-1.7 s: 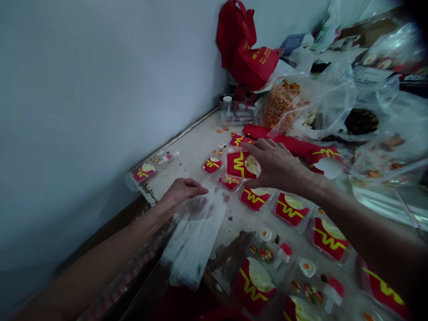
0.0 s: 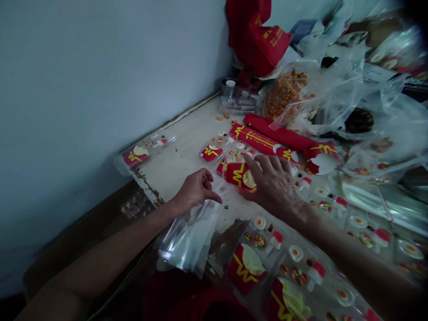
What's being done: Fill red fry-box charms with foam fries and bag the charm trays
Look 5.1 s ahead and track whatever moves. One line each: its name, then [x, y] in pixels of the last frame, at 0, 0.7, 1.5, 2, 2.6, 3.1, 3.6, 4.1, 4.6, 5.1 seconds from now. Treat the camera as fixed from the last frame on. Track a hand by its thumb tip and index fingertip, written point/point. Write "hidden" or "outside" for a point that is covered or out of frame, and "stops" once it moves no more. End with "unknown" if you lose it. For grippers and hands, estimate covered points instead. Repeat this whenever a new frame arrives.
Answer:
clear charm tray with red fry box: [246, 177] [233, 197] [201, 200] [204, 202] [203, 201] [196, 202] [177, 187] [156, 164] stops
clear charm tray with red fry box: [215, 148] [215, 148] [215, 148] [215, 148] [215, 148] [215, 148] [215, 148] [215, 148] [209, 139] [244, 164]
clear plastic sleeve bag: [191, 232] [187, 218] [177, 213] [183, 208] [182, 204] [184, 203] [174, 187] [154, 166] stops
left hand: [224, 200]/[212, 182] [208, 183]/[203, 182] [184, 204]/[185, 190] [190, 204]/[192, 191] [189, 196]/[190, 196] [195, 199]/[195, 197] [191, 206]/[187, 173] [190, 172]/[182, 160] [192, 182]/[181, 182] [195, 185]/[191, 185]
right hand: [243, 187]/[245, 155] [232, 213]/[221, 180] [201, 232]/[209, 192] [209, 232]/[220, 200] [209, 233]/[219, 206] [218, 214]/[217, 208] [188, 185]/[196, 185] [218, 157]/[203, 136] [212, 151]/[199, 131] [244, 180]/[231, 143]

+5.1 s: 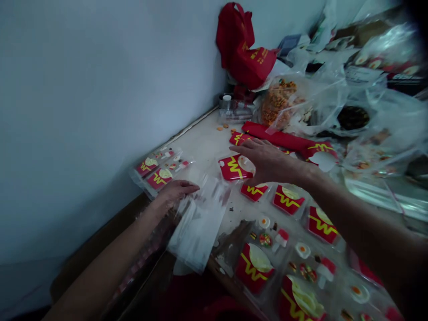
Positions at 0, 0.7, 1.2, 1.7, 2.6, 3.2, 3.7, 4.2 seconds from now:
clear charm tray with red fry box: [241, 167] [265, 172] [266, 171] [256, 183] [241, 207] [204, 212] stops
clear plastic sleeve bag: [199, 218] [198, 220] [199, 233] [200, 234] [195, 228] [189, 221] [188, 213] [190, 212]
left hand: [200, 189]/[196, 190] [217, 191]/[210, 191] [226, 197]/[217, 195] [234, 205]/[226, 198] [215, 203]/[215, 197] [194, 202]/[198, 190] [192, 216]/[194, 201] [189, 207]/[190, 207]
right hand: [243, 182]/[228, 149] [262, 187]/[257, 153] [265, 186]/[260, 150] [257, 191]/[254, 160] [242, 221]/[228, 191] [197, 224]/[201, 189] [219, 233]/[223, 206] [221, 235]/[224, 210]

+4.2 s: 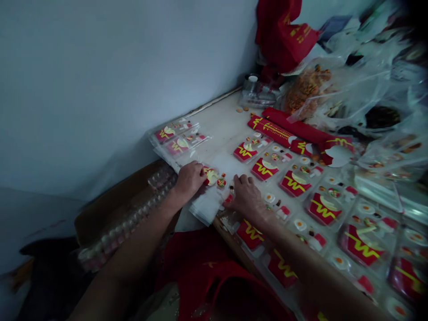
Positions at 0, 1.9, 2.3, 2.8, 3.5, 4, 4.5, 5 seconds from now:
clear charm tray with red fry box: [217, 179] [178, 125] [173, 126] stops
clear charm tray with red fry box: [249, 147] [249, 147] [247, 145] [238, 140] [262, 147] [266, 151] [266, 154] [247, 157]
clear plastic sleeve bag: [202, 179] [177, 126] [171, 127] stops
clear plastic sleeve bag: hidden hidden [209, 187] [204, 178] [206, 182] [207, 186] [203, 187] [207, 184]
left hand: [202, 173]/[203, 174] [190, 131]/[186, 121] [219, 162]/[212, 162] [210, 155]/[207, 152] [218, 158]/[209, 159] [228, 163]/[218, 162] [231, 171]/[222, 165] [227, 158]/[221, 151]
right hand: [228, 202]/[234, 182] [249, 167]/[248, 168] [241, 160]/[239, 160] [239, 149]/[235, 131] [257, 161]/[261, 127] [259, 165]/[267, 130] [262, 165]/[268, 135] [248, 169]/[250, 142]

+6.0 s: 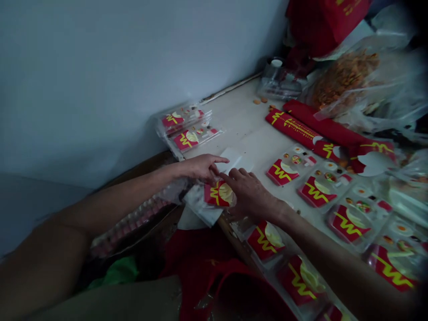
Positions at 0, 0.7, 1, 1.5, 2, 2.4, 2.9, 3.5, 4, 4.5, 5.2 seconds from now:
clear charm tray with red fry box: [226, 193] [219, 190] [226, 193] [238, 182] [222, 176] [194, 130] stops
clear charm tray with red fry box: [288, 167] [288, 167] [288, 167] [288, 167] [288, 167] [288, 167] [287, 169] [271, 165] [283, 156] [286, 149] [268, 163]
clear plastic sleeve bag: [197, 192] [189, 179] [196, 182] [219, 179] [215, 176] [191, 131] stops
clear plastic sleeve bag: hidden hidden hidden hidden hidden hidden [212, 179] [216, 175] [222, 184] [225, 190] [222, 185]
left hand: [216, 184]/[231, 162] [205, 183]/[207, 182] [221, 185]/[222, 187] [224, 175]/[225, 177] [236, 197]/[238, 166] [202, 138]/[203, 126] [232, 160]/[221, 156] [224, 145]/[217, 144] [238, 153]/[230, 152] [251, 167]/[241, 163] [249, 160]/[238, 160]
right hand: [228, 207]/[219, 175] [215, 205]/[222, 181] [218, 200]/[226, 166] [266, 190]/[259, 190] [244, 169]/[241, 174] [268, 115]/[266, 115] [291, 188]/[285, 185] [274, 176]/[263, 149] [281, 169]/[280, 134] [277, 160]/[290, 121] [263, 175]/[270, 142]

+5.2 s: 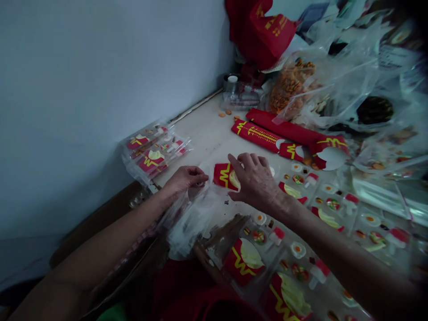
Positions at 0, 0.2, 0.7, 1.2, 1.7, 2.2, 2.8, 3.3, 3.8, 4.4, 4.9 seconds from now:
clear charm tray with red fry box: [235, 177] [235, 193] [219, 208] [200, 208] [201, 208] [204, 212] [200, 213] [168, 208] [136, 136] stops
clear charm tray with red fry box: [295, 187] [295, 187] [295, 187] [295, 187] [295, 187] [295, 187] [295, 187] [295, 187] [295, 187] [295, 187] [281, 191]
clear plastic sleeve bag: [189, 210] [188, 212] [184, 219] [161, 208] [164, 205] [173, 213] [180, 215] [165, 208] [134, 138] stops
left hand: [212, 179]/[205, 180] [209, 184]/[202, 184] [203, 202]/[209, 193] [185, 214]/[185, 196] [185, 208]/[187, 203] [198, 210]/[199, 211] [201, 210]/[204, 210] [200, 230]/[195, 197] [145, 141]/[139, 127] [206, 175]/[196, 177] [202, 173]/[198, 170]
right hand: [230, 192]/[229, 158] [233, 207]/[223, 175] [218, 223]/[205, 191] [225, 227]/[220, 194] [217, 230]/[218, 205] [217, 237]/[218, 203] [224, 214]/[227, 216] [200, 197]/[201, 201] [200, 128]/[204, 128] [298, 208]/[302, 210] [284, 201]/[262, 169]

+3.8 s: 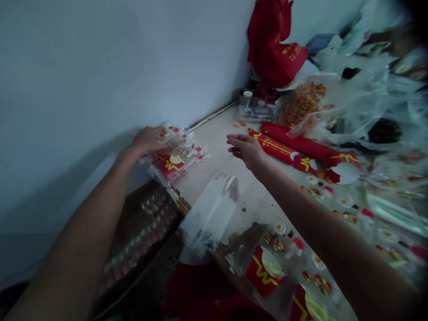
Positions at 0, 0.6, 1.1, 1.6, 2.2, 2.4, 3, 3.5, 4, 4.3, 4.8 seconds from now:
clear charm tray with red fry box: [314, 192] [314, 192] [295, 199] [291, 196] [279, 168] [281, 171] [282, 175] [285, 177] [278, 181] [262, 188] [249, 198]
clear plastic sleeve bag: hidden [209, 207] [211, 204] [211, 203] [218, 211] [218, 210] [214, 215] [224, 221] [226, 225] [218, 220] [210, 209]
left hand: [168, 146]/[164, 132] [224, 181]/[213, 183] [222, 179]/[217, 176] [222, 176]/[217, 175] [238, 185]/[231, 187] [238, 184]/[230, 183] [236, 184]/[229, 186] [241, 191]/[235, 193] [249, 200]/[238, 192] [244, 193]/[231, 181] [232, 184]/[223, 182]
right hand: [227, 137]/[229, 137] [318, 219]/[322, 221] [302, 211]/[280, 178] [299, 206]/[280, 181] [274, 181]/[280, 149] [276, 184]/[280, 153] [275, 186]/[281, 155] [278, 189]/[284, 156] [273, 190]/[277, 157] [261, 199]/[265, 166] [251, 208]/[243, 181]

